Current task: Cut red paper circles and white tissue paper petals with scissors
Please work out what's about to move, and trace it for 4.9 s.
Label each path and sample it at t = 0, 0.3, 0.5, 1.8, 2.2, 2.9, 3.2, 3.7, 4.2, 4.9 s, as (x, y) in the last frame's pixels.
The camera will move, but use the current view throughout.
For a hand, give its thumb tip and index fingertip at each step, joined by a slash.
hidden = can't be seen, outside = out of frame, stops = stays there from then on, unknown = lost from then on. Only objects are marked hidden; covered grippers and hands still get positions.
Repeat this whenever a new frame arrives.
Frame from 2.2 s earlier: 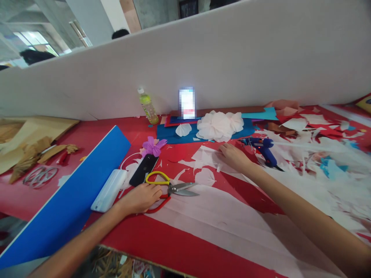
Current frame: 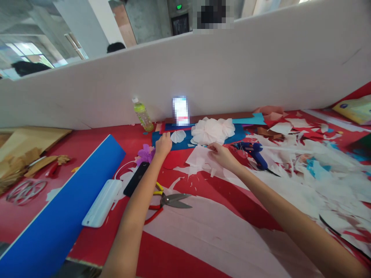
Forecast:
white tissue paper strip: (210, 162) (208, 161) (207, 158) (248, 156) (262, 156) (221, 165) (217, 171) (207, 171) (206, 171) (201, 170)
round red paper cutout: (171, 161) (171, 161) (171, 161) (171, 161) (171, 161) (171, 161) (164, 156) (169, 148) (191, 159) (192, 157)
left hand: (170, 139)/(170, 134) (186, 144)/(186, 141) (196, 153)/(197, 154) (250, 189)/(249, 185) (261, 201)/(265, 191) (176, 171)/(181, 169) (174, 168)/(172, 159) (162, 157)/(167, 151) (180, 159)/(190, 158) (185, 159)/(191, 156)
right hand: (212, 153)/(207, 150) (211, 151)/(207, 152) (212, 150)/(208, 149) (248, 130)/(241, 128) (257, 121)/(250, 122) (203, 144)/(204, 149) (200, 149)/(199, 149) (202, 170)/(199, 167) (203, 176)/(200, 158) (204, 176)/(197, 166)

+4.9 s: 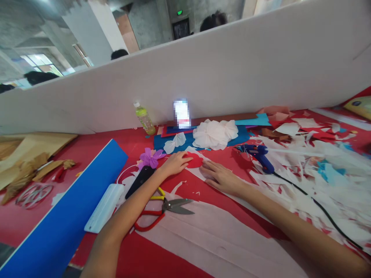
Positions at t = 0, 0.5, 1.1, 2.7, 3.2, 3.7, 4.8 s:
scissors with red and yellow handles: (165, 205) (165, 205) (165, 205) (170, 193) (173, 190) (175, 191) (179, 186)
left hand: (187, 163)/(193, 159) (185, 164)/(193, 160) (172, 165)/(178, 166) (173, 197)/(165, 210) (182, 190)/(171, 203) (183, 194)/(174, 204) (181, 193)/(176, 197)
right hand: (206, 180)/(199, 170) (206, 179)/(200, 166) (208, 178)/(201, 170) (214, 186)/(214, 188) stops

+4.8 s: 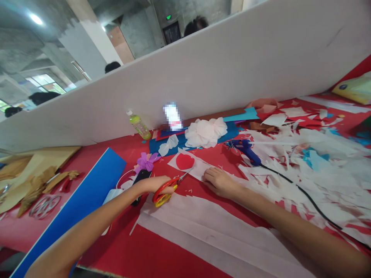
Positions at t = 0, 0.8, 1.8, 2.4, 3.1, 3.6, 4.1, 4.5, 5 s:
scissors with red and yellow handles: (171, 186) (174, 181) (178, 179) (180, 177) (179, 177) (163, 179) (162, 186) (161, 191) (161, 191)
left hand: (173, 192)/(167, 196) (175, 188)/(168, 190) (178, 183)/(175, 188) (180, 183)/(177, 188) (181, 181)/(177, 186) (158, 186)/(157, 185) unknown

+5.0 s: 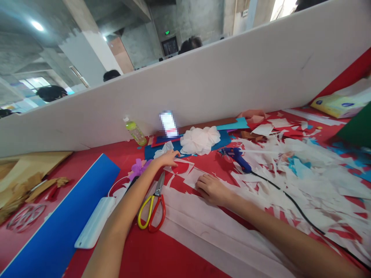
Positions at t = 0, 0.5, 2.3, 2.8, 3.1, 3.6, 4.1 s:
white tissue paper strip: (192, 177) (192, 178) (196, 197) (200, 197) stops
round red paper cutout: (180, 167) (181, 167) (193, 198) (196, 201) (197, 200) (196, 201) (199, 200)
left hand: (177, 166)/(179, 159) (178, 166)/(178, 161) (191, 192)/(187, 196) (193, 195)/(188, 194) (192, 194)/(184, 196) (191, 193)/(184, 196) (188, 192)/(187, 192)
right hand: (198, 190)/(198, 192) (198, 190)/(199, 191) (205, 198)/(203, 196) (206, 199)/(206, 202) (207, 199)/(210, 202) (208, 196)/(214, 200) (210, 194)/(216, 201)

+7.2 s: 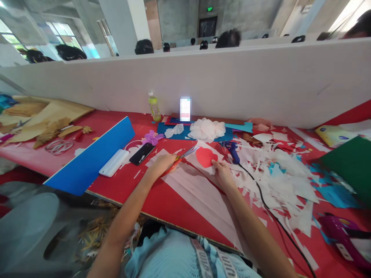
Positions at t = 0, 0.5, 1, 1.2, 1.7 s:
scissors with red and yellow handles: (179, 158) (181, 161) (182, 162) stops

